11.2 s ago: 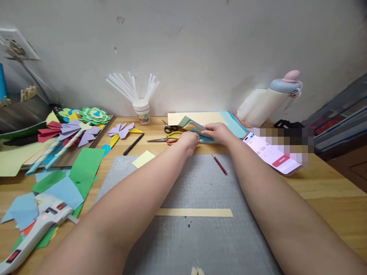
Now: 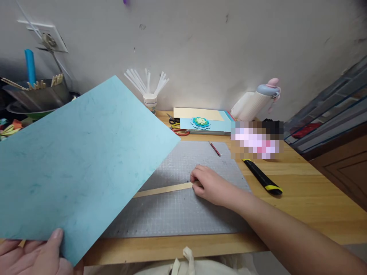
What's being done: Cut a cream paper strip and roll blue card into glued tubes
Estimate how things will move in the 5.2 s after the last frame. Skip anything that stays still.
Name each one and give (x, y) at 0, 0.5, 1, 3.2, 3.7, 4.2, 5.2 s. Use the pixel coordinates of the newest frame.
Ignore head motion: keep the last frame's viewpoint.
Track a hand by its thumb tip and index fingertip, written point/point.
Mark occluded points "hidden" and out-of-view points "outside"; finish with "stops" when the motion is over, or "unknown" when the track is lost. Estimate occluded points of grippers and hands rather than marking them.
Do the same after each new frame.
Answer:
cream paper strip: (179, 187) (213, 121) (212, 126) stops
thin wooden stick: hidden hidden hidden hidden (136, 89) (189, 177) (249, 181)
right hand: (198, 185)/(193, 185) (219, 129)/(216, 125) (195, 146)/(189, 136) (202, 170)/(196, 172) (205, 168)/(202, 158) (204, 191)/(194, 188) (248, 174)/(244, 177)

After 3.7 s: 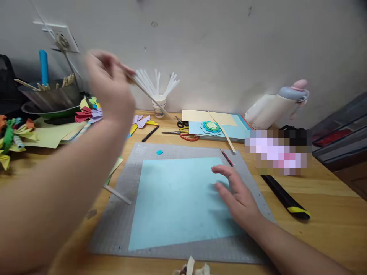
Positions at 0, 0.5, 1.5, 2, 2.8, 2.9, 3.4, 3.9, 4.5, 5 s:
light blue card sheet: (185, 197) (185, 197) (185, 197) (191, 193) (188, 195) (189, 198) (190, 192) (189, 185) stops
thin wooden stick: (146, 93) (200, 193) (271, 204) (225, 175) (210, 159) (210, 159) (203, 205) (201, 239) (203, 250) (204, 258)
left hand: (131, 80)/(135, 76) (163, 188)/(160, 177) (138, 265)/(146, 235) outside/(164, 254) outside/(207, 274) outside/(207, 270) (198, 269)/(202, 262) (203, 260)/(199, 258) (203, 261)/(200, 268) (201, 260)/(201, 264)
right hand: (219, 184)/(215, 171) (217, 213)/(206, 205) (270, 194)/(265, 197) (235, 183)/(232, 188) (221, 162)/(216, 163) (222, 166)/(216, 167) (223, 229)/(218, 223) (220, 242)/(208, 244) (220, 250)/(207, 251) (220, 257)/(207, 257)

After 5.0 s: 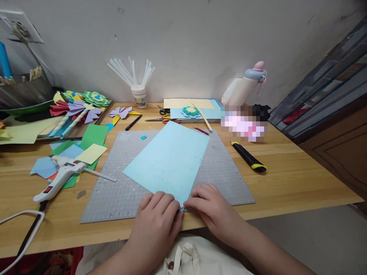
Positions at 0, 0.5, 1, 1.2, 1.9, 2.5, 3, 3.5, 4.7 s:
left hand: (179, 209)/(179, 213) (179, 208)/(179, 213) (177, 204)/(178, 210) (177, 205)/(179, 210) (179, 205)/(178, 214) (180, 207)/(182, 211) (180, 206)/(183, 213) (180, 208)/(182, 214) (167, 205)/(174, 194)
right hand: (194, 205)/(184, 207) (194, 203)/(186, 208) (195, 202)/(184, 209) (195, 202)/(184, 209) (196, 203)/(189, 212) (195, 205)/(189, 212) (194, 206)/(188, 211) (196, 209)/(186, 205) (183, 220)/(175, 202)

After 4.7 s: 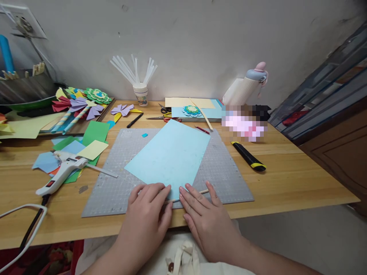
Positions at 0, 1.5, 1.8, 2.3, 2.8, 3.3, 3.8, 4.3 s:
light blue card sheet: (171, 157) (170, 156) (170, 155) (169, 151) (170, 148) (173, 144) (174, 141) (177, 139)
thin wooden stick: (177, 199) (173, 190) (172, 186) (168, 178) hidden hidden hidden hidden
left hand: (168, 201)/(175, 190) (155, 199)/(151, 176) (145, 192)/(142, 173) (133, 191)/(132, 171) (135, 189)/(133, 170) (141, 186)/(140, 169) (156, 161)/(161, 158) (158, 156)/(160, 160)
right hand: (184, 215)/(176, 198) (171, 216)/(169, 188) (164, 207)/(168, 177) (154, 187)/(165, 159) (155, 164)/(161, 145) (151, 152)/(153, 135) (152, 140)/(153, 126) (157, 130)/(156, 127)

